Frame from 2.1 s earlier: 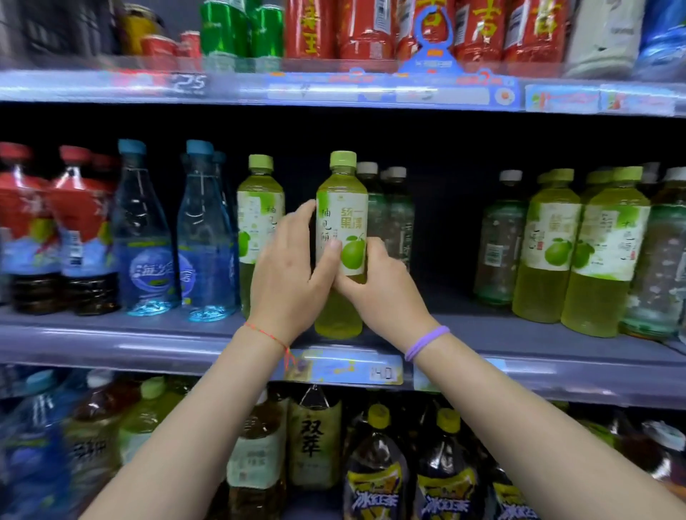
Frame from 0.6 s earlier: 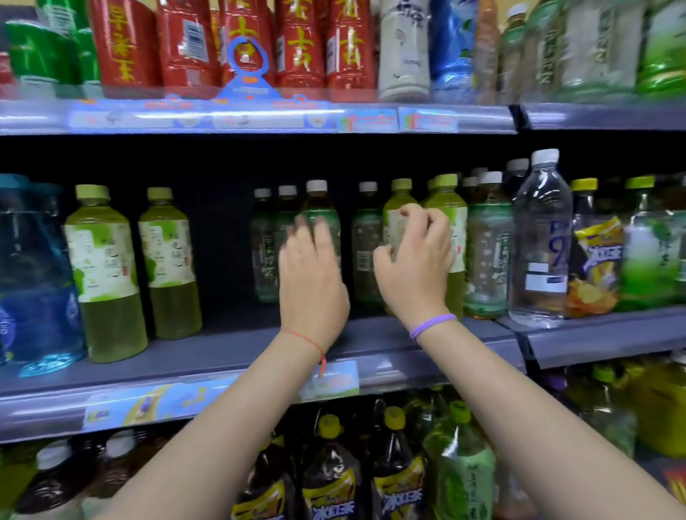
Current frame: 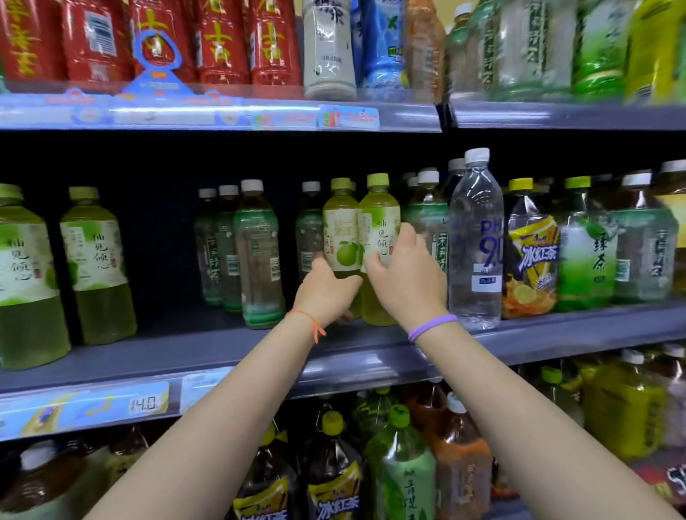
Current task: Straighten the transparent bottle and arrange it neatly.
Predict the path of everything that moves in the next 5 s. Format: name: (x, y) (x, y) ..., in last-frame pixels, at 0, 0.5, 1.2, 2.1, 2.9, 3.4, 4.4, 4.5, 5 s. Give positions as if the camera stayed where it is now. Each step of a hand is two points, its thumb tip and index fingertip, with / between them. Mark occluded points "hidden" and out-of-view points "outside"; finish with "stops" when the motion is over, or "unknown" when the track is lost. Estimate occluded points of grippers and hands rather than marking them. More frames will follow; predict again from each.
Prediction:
yellow pomelo drink bottle: (343, 249) (343, 251) (218, 265) (50, 276) stops
yellow pomelo drink bottle: (379, 249) (381, 252) (273, 259) (117, 267) stops
yellow pomelo drink bottle: (374, 243) (374, 243) (374, 243) (374, 243) (372, 248) (311, 258) (278, 260) (269, 260) (158, 269)
yellow pomelo drink bottle: hidden hidden (349, 244) (349, 244) (349, 244) (349, 244) (336, 253) (323, 256) (226, 265)
left hand: (357, 276)/(336, 266) (364, 275)/(345, 264) (248, 294)/(197, 268) (150, 301)/(167, 284) (328, 269)/(327, 261) (336, 260)/(289, 234) (303, 264)/(250, 233) (292, 264)/(241, 235) (190, 280)/(114, 242)
right hand: (377, 248)/(398, 238) (363, 265)/(399, 260) (247, 272)/(283, 270) (215, 275)/(222, 302) (351, 223)/(357, 194) (345, 198)/(348, 158) (314, 272)/(336, 259) (299, 274)/(321, 262) (192, 288)/(230, 270)

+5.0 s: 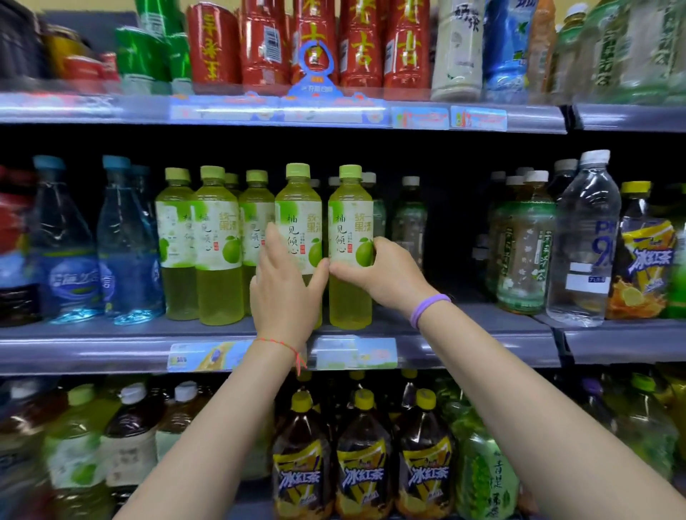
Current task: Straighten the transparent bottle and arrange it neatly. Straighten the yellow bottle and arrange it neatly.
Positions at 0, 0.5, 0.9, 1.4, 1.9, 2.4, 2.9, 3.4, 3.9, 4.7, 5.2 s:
yellow pomelo drink bottle: (299, 247) (247, 249) (242, 250) stops
yellow pomelo drink bottle: (350, 248) (296, 248) (288, 248) stops
white-capped jasmine tea bottle: (528, 243) (528, 243) (528, 243) (528, 243) (528, 243) (528, 243) (528, 243) (528, 243) (528, 240) (460, 242) (442, 243)
white-capped jasmine tea bottle: (370, 239) (370, 239) (366, 240) (406, 242) (448, 240) (441, 240) (420, 241) (383, 241) stops
left hand: (326, 258)/(269, 221) (262, 267)/(219, 236) (344, 282)/(346, 282) (375, 281)/(365, 270) (418, 271)/(407, 263) (406, 270)/(398, 264) (455, 283)/(455, 267) (443, 272)/(426, 276) (512, 245)/(499, 244) (475, 250)/(441, 242) (457, 251)/(420, 252)
right hand: (329, 264)/(351, 252) (276, 264)/(294, 259) (357, 277)/(349, 266) (392, 281)/(387, 257) (438, 282)/(432, 257) (429, 285)/(421, 269) (492, 270)/(485, 245) (509, 277)/(504, 264) (503, 270)/(501, 265) (512, 281)/(503, 261) (506, 274)/(497, 275)

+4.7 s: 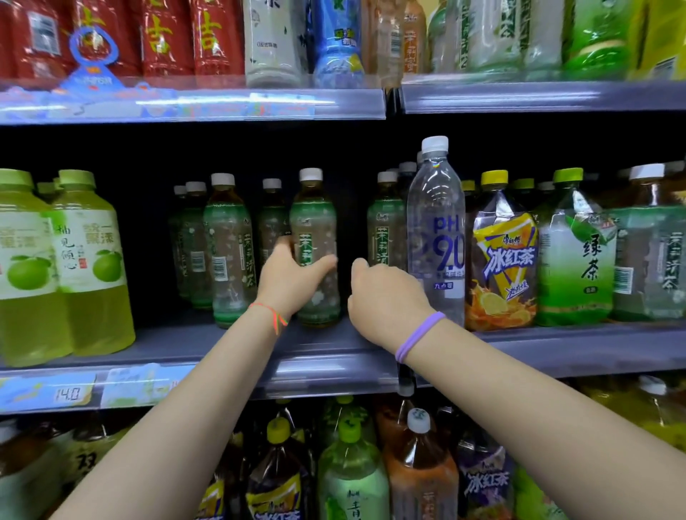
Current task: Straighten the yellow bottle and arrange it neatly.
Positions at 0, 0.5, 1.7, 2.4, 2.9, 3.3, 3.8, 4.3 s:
white-capped jasmine tea bottle: (314, 248) (287, 250) (288, 249) (281, 253) (316, 251) (319, 252) (341, 252) (342, 250)
white-capped jasmine tea bottle: (388, 242) (388, 242) (360, 241) (336, 247) (330, 248) (337, 248) (344, 247) (344, 247)
left hand: (331, 256)/(301, 248) (307, 258)/(272, 260) (307, 256)/(268, 247) (296, 260)/(285, 260) (317, 274)/(319, 269) (292, 265)/(302, 262) (319, 243)/(336, 258) (179, 248)/(180, 257)
right hand: (366, 289)/(364, 267) (376, 281)/(376, 282) (342, 279)/(344, 255) (314, 278)/(338, 265) (343, 222)/(346, 242) (295, 270)/(330, 259) (315, 265)/(364, 224) (201, 272)/(260, 235)

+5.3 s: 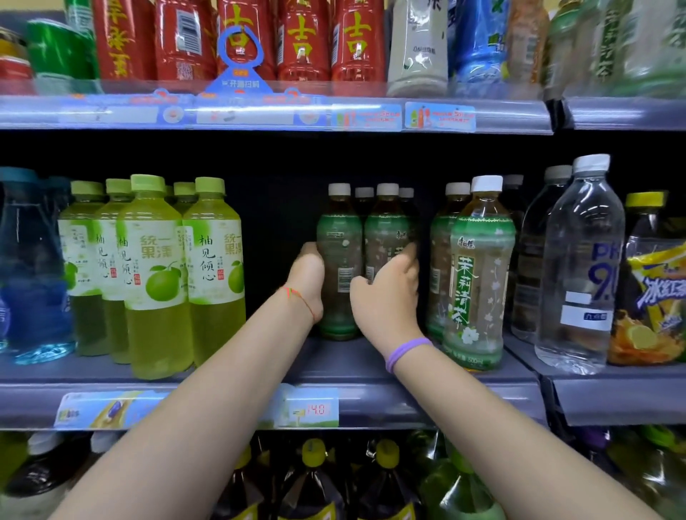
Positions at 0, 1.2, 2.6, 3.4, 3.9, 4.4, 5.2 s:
white-capped jasmine tea bottle: (479, 273) (444, 273) (506, 274) stops
white-capped jasmine tea bottle: (388, 261) (390, 262) (390, 262) (398, 265) stops
white-capped jasmine tea bottle: (340, 261) (342, 269) (342, 269) (336, 269) (351, 276) (414, 273) (427, 274)
left hand: (324, 245)/(348, 252) (459, 290)/(436, 277) (443, 260)/(442, 246) (352, 291)/(314, 273) (366, 301)/(339, 278) (410, 324)/(414, 286) (421, 303)/(402, 294)
right hand: (363, 279)/(411, 244) (464, 287)/(478, 329) (536, 266)/(554, 220) (379, 282)/(413, 276) (397, 273)/(430, 246) (406, 298)/(441, 269) (414, 317)/(450, 288)

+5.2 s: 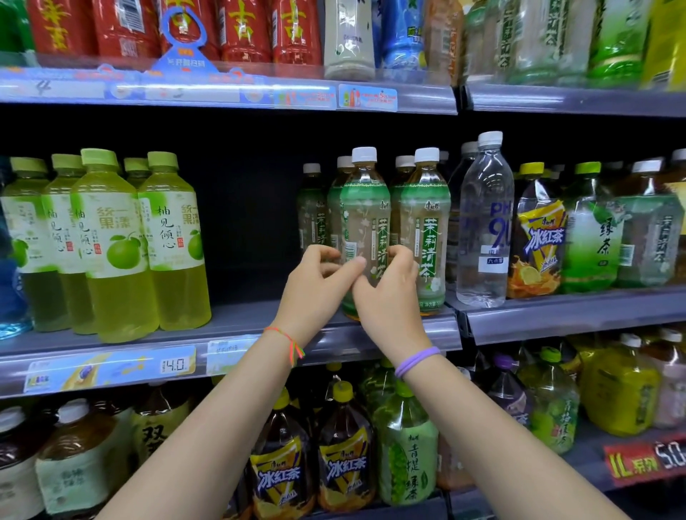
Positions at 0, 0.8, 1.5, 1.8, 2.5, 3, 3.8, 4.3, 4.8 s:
white-capped jasmine tea bottle: (366, 234) (369, 234) (369, 234) (369, 234) (369, 234) (289, 238) (273, 239) stops
white-capped jasmine tea bottle: (313, 225) (313, 225) (311, 225) (283, 225) (286, 231) (270, 232) (274, 231) stops
left hand: (360, 256)/(346, 253) (276, 253)/(282, 244) (253, 252)/(259, 239) (250, 250)/(248, 235) (303, 267)/(281, 256) (255, 226)/(281, 244) (294, 234)/(269, 234) (303, 258)/(292, 219) (284, 251)/(239, 212)
right hand: (356, 269)/(385, 245) (297, 274)/(289, 246) (289, 261)/(296, 240) (278, 275)/(264, 246) (344, 239)/(391, 196) (270, 266)/(302, 253) (325, 263)/(323, 228) (321, 268)/(323, 210) (317, 264)/(350, 230)

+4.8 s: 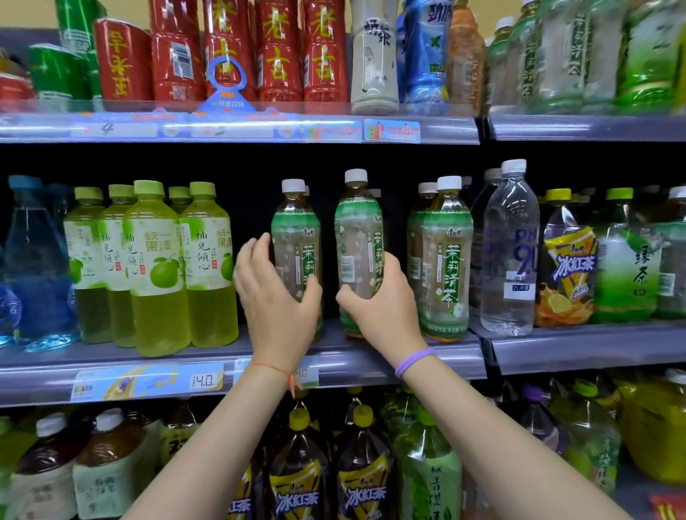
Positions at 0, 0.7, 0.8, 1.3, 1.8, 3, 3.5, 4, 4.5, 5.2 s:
white-capped jasmine tea bottle: (360, 252) (348, 264) (342, 247) (332, 257) (330, 256) (369, 247) (371, 252) (374, 247) (369, 258) (373, 259)
white-capped jasmine tea bottle: (375, 249) (375, 249) (375, 249) (373, 248) (372, 248) hidden (358, 252) (358, 252) (358, 252) hidden
left hand: (309, 274)/(269, 237) (371, 247)/(336, 233) (369, 241)/(323, 216) (354, 241)/(310, 189) (352, 241)/(307, 192) (365, 241)/(356, 223) (353, 243)/(350, 228) (354, 233)/(355, 220) (345, 236)/(349, 239) (357, 248)/(384, 259)
right hand: (340, 287)/(373, 254) (383, 262)/(360, 273) (381, 263)/(366, 263) (352, 278)/(356, 251) (357, 274)/(358, 254) (378, 250)/(371, 260) (360, 281)/(381, 259) (356, 275)/(384, 260) (350, 280)/(385, 259) (363, 242)/(384, 248)

